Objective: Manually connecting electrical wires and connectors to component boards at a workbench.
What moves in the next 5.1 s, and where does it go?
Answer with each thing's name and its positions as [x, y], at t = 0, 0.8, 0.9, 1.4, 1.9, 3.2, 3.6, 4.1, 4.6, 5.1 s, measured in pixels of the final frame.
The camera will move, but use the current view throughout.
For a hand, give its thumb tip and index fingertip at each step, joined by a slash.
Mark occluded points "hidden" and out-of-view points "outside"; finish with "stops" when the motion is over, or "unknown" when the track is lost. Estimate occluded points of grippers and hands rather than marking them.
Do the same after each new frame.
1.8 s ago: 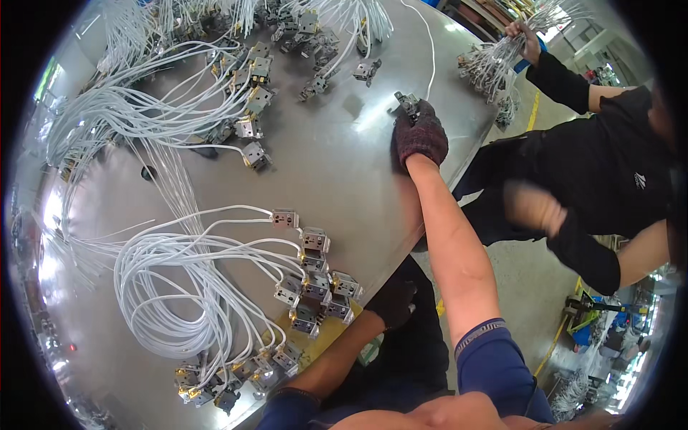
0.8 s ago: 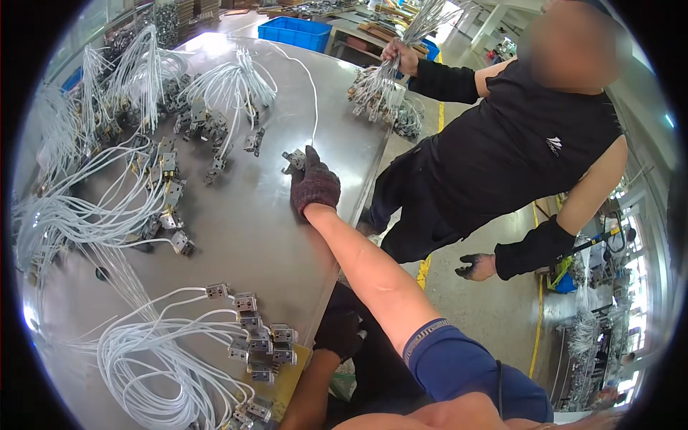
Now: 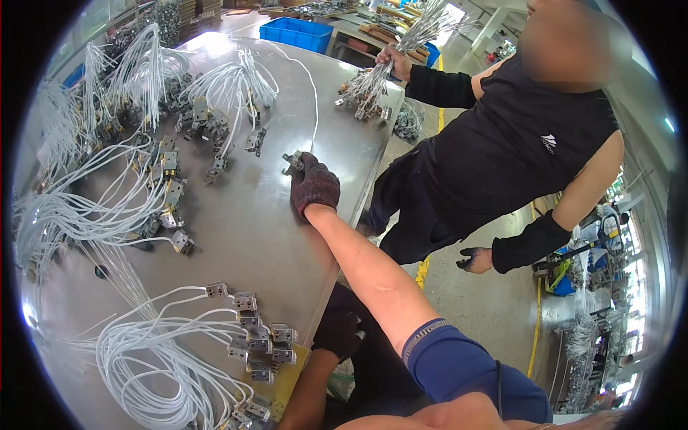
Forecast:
left hand: [362, 331]/[357, 325] [363, 333]/[358, 326] [364, 332]/[358, 326] [364, 333]/[358, 326] [337, 322]/[330, 317] [242, 334]/[233, 332] [260, 335]/[249, 330] [300, 343]/[281, 332] unknown
right hand: [296, 168]/[305, 158] [299, 171]/[304, 158] [300, 171]/[304, 157] [301, 171]/[307, 154] [312, 183]/[319, 166] [319, 347]/[313, 340] [312, 355]/[307, 346] [319, 361]/[314, 352] [317, 333]/[311, 327] [313, 364]/[307, 355]

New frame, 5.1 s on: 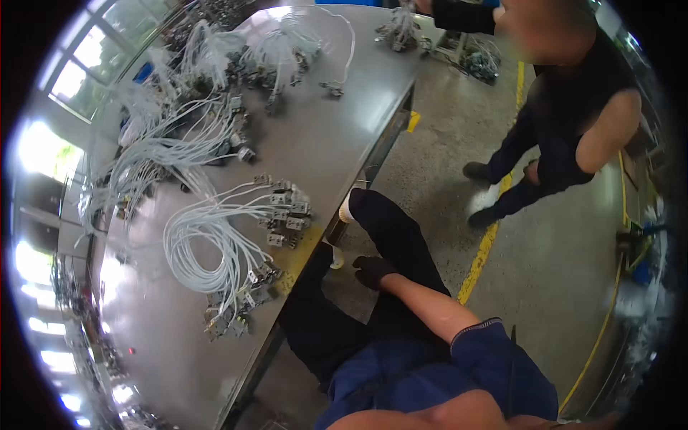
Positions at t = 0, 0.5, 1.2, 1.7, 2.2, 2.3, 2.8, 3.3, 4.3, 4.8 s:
left hand: [183, 385]/[180, 382] [189, 366]/[186, 366] [179, 378]/[178, 378] [260, 328]/[253, 324] [270, 316]/[264, 318] [269, 317]/[264, 317] [273, 315]/[266, 312] stops
right hand: [355, 275]/[353, 267] [355, 278]/[353, 269] [358, 281]/[355, 271] [361, 282]/[358, 272] [361, 283]/[359, 274] [361, 283]/[359, 275] [361, 283]/[359, 273] [364, 281]/[359, 271] [345, 268]/[344, 264] [359, 284]/[361, 279]

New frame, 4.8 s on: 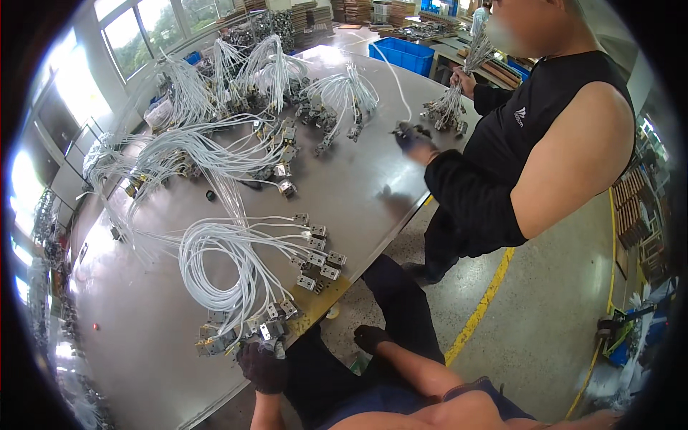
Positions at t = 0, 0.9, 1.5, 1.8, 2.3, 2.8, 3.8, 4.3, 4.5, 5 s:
left hand: [275, 346]/[264, 344] [276, 345]/[263, 346] [272, 346]/[262, 349] [269, 347]/[260, 347] [268, 346]/[260, 336] [269, 341]/[259, 333] [265, 342]/[251, 338] [259, 332]/[243, 327] [263, 333]/[242, 326] [258, 330]/[245, 322]
right hand: [355, 337]/[357, 333] [354, 341]/[356, 336] [353, 341]/[355, 336] [353, 342]/[353, 337] [353, 343]/[353, 337] [354, 343]/[354, 337] [349, 339]/[349, 336] [350, 341]/[348, 336] [346, 341]/[344, 333] [341, 340]/[340, 335]

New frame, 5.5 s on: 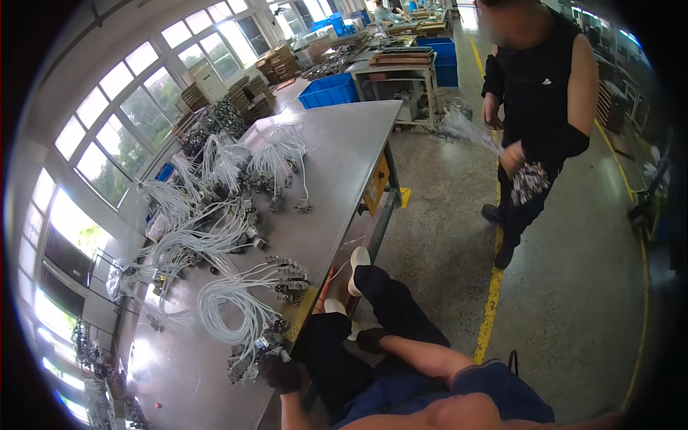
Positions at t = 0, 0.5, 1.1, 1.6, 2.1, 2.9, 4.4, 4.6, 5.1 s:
left hand: [282, 353]/[278, 353] [285, 353]/[281, 351] [285, 355]/[280, 352] [286, 357]/[281, 355] [286, 356]/[281, 355] [287, 357]/[281, 353] outside outside outside
right hand: [360, 346]/[361, 343] [363, 349]/[363, 344] [365, 355]/[363, 350] [365, 349]/[366, 343] [367, 344]/[368, 340] [374, 344]/[374, 343] [375, 341]/[378, 336] [376, 342]/[379, 337] [396, 344]/[399, 342]

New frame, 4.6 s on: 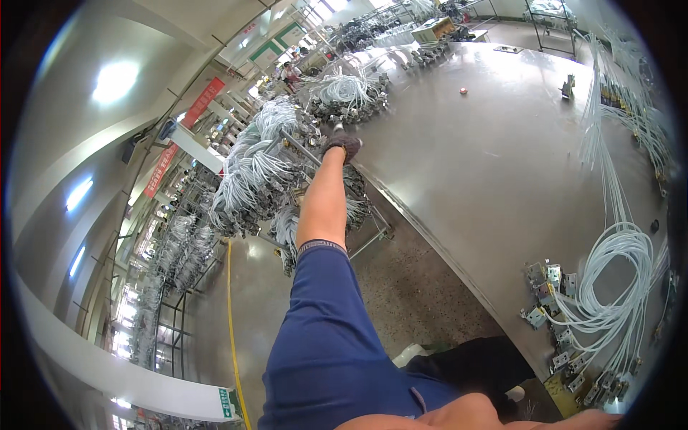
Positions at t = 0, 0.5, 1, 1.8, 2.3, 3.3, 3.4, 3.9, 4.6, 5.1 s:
left hand: [356, 143]/[348, 144] [404, 150]/[398, 143] [450, 209]/[456, 195] [474, 248]/[478, 238] [448, 254]/[443, 250] [476, 266]/[475, 268] [479, 265]/[479, 278] [547, 376]/[568, 363] [565, 373]/[576, 363] [560, 354]/[574, 350]
right hand: [509, 382]/[512, 385] [491, 403]/[491, 405] [495, 403]/[498, 402] [493, 398]/[500, 398] [507, 395]/[509, 394] [512, 401]/[515, 399] [509, 403]/[514, 402] [499, 409]/[501, 409] [506, 409]/[509, 407] [530, 413]/[537, 402]

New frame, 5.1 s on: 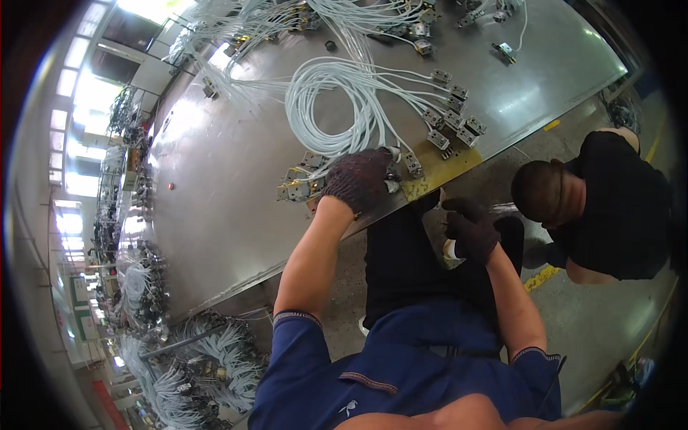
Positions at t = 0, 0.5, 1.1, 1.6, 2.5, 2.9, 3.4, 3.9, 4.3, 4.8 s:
left hand: [382, 183]/[387, 165] [382, 181]/[388, 160] [391, 173]/[388, 160] [395, 174]/[388, 158] [386, 175]/[379, 157] [394, 174]/[384, 157] [399, 177]/[388, 156] [394, 171]/[388, 156] [392, 173]/[387, 156] [400, 177]/[390, 160]
right hand: [451, 216]/[445, 206] [453, 245]/[455, 241] [457, 249]/[459, 243] [450, 239]/[450, 235] [450, 238]/[453, 235] [448, 237]/[453, 234] [452, 240]/[453, 240] [451, 245]/[455, 243] [456, 246]/[456, 246] [458, 248]/[458, 248]

